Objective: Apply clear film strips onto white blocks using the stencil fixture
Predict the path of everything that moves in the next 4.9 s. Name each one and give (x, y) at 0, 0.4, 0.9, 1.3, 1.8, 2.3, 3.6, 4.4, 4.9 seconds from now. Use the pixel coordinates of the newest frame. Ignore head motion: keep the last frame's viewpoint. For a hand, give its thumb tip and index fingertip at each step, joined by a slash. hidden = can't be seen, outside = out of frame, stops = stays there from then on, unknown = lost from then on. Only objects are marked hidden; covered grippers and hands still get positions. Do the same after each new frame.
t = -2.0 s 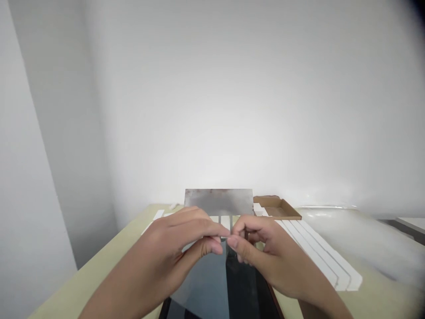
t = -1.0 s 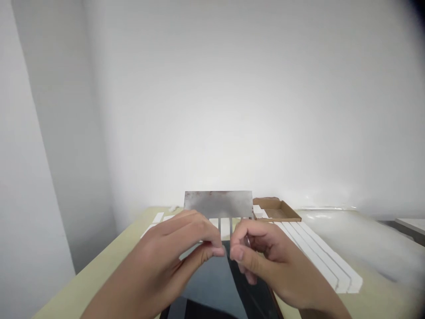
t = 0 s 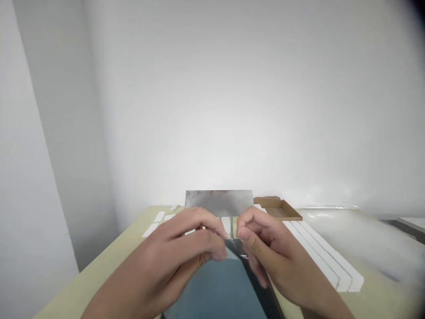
clear plastic backing sheet: (229, 275) (235, 271) (244, 276) (289, 237) (330, 248) (319, 255) hidden (224, 254) (224, 262)
translucent film strip: (236, 288) (235, 294) (244, 304) (226, 279) (216, 265) outside (197, 303) stops
translucent film strip: hidden hidden hidden hidden hidden hidden hidden (224, 265) (220, 274)
left hand: (199, 242)/(220, 262) (200, 272)/(212, 292) (200, 305)/(220, 309) unknown
right hand: (239, 228)/(241, 245) (249, 229)/(249, 241) (262, 225)/(259, 237) (312, 186)/(313, 191) (317, 190)/(317, 193) (315, 191)/(315, 189) unknown

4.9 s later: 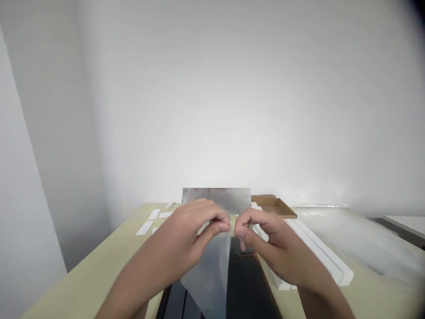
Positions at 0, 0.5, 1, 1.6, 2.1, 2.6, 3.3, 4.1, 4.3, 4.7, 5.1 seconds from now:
clear plastic backing sheet: (224, 261) (228, 264) (234, 266) (239, 266) (242, 271) (246, 271) (261, 255) (274, 235) (283, 222) (312, 241) (293, 234)
translucent film strip: (220, 273) (226, 275) (232, 278) (235, 279) (238, 283) (241, 283) (255, 270) (209, 274) (200, 274) (229, 259) outside
left hand: (222, 221)/(224, 233) (222, 222)/(225, 232) (230, 230)/(244, 228) (226, 230)/(237, 236) (229, 235)/(235, 245) (235, 238)/(242, 241) (211, 221)/(210, 236) unknown
right hand: (237, 227)/(238, 239) (239, 227)/(243, 240) (240, 222)/(245, 236) (240, 227)/(243, 243) (241, 234)/(245, 245) (246, 232)/(249, 246) (285, 203)/(276, 177) (302, 193)/(298, 176) (313, 190)/(310, 174) (306, 194)/(300, 175) (299, 201)/(291, 178)

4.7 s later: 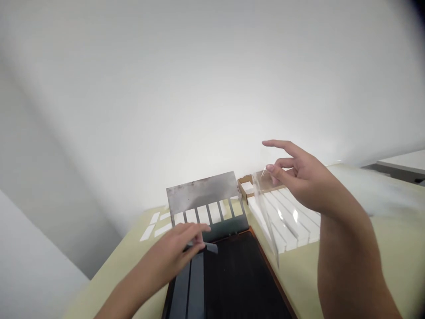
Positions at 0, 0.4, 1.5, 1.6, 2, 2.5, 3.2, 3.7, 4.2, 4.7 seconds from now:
clear plastic backing sheet: (279, 213) (257, 211) (254, 218) (254, 218) (256, 220) (255, 224) (255, 222) (255, 224) (250, 220) (206, 230)
translucent film strip: (209, 247) (223, 298) (212, 290) (212, 290) (212, 288) (212, 289) (212, 288) (213, 289) (205, 280) (205, 280)
left hand: (201, 245)/(210, 237) outside/(228, 310) (208, 310)/(215, 300) (208, 310)/(215, 299) (206, 303)/(212, 284) (205, 303)/(213, 280) (207, 303)/(211, 279) (207, 304)/(211, 280) (186, 255)/(192, 227) (188, 206)/(195, 199)
right hand: (268, 167)/(264, 148) (261, 177)/(250, 155) (257, 176)/(252, 155) (257, 177)/(252, 155) (257, 177)/(251, 155) (256, 177)/(250, 156) (256, 176)/(251, 155) (256, 176)/(251, 156) (247, 183)/(237, 160) (237, 191)/(227, 177)

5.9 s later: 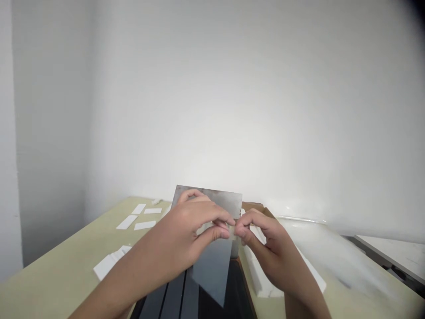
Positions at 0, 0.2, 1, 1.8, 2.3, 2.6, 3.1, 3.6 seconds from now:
clear plastic backing sheet: (222, 253) (220, 255) (222, 260) (226, 260) (227, 261) (235, 256) (242, 249) (245, 248)
translucent film strip: (203, 264) (202, 267) (203, 275) (209, 277) (207, 278) (208, 277) (210, 275) (212, 279)
translucent film strip: (220, 269) (216, 274) (221, 277) (227, 278) (228, 279) (232, 281) (235, 283) (240, 286)
left hand: (224, 227)/(233, 230) (225, 227)/(234, 232) (225, 227)/(234, 233) (222, 230)/(233, 247) (223, 231)/(243, 246) (207, 229)/(223, 254) (200, 228)/(216, 258) (200, 232)/(216, 262)
right hand: (239, 227)/(239, 239) (236, 230)/(236, 242) (237, 227)/(236, 240) (241, 226)/(241, 242) (244, 226)/(243, 242) (254, 228)/(252, 244) (263, 223)/(262, 238) (262, 221)/(261, 233)

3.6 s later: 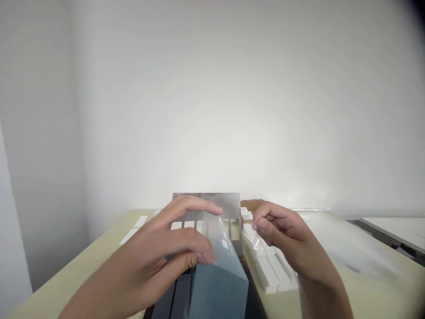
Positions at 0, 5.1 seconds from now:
translucent film strip: (205, 289) (216, 294)
right hand: (253, 222)/(254, 234) (354, 274)/(359, 265)

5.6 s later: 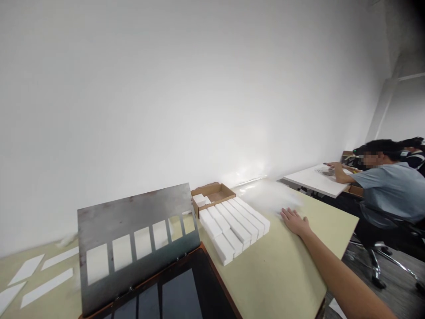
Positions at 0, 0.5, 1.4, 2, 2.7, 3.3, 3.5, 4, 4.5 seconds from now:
translucent film strip: (179, 297) (179, 297) outside outside outside outside outside outside outside
translucent film strip: (191, 293) (191, 293) outside outside outside outside outside (198, 316) (195, 318)
right hand: (282, 218)/(284, 212) (253, 204)/(248, 197) outside/(184, 284) outside/(185, 283) outside/(185, 286) (189, 312)/(184, 285) (190, 309)/(187, 287) (194, 302)/(186, 289) (191, 305)/(185, 288)

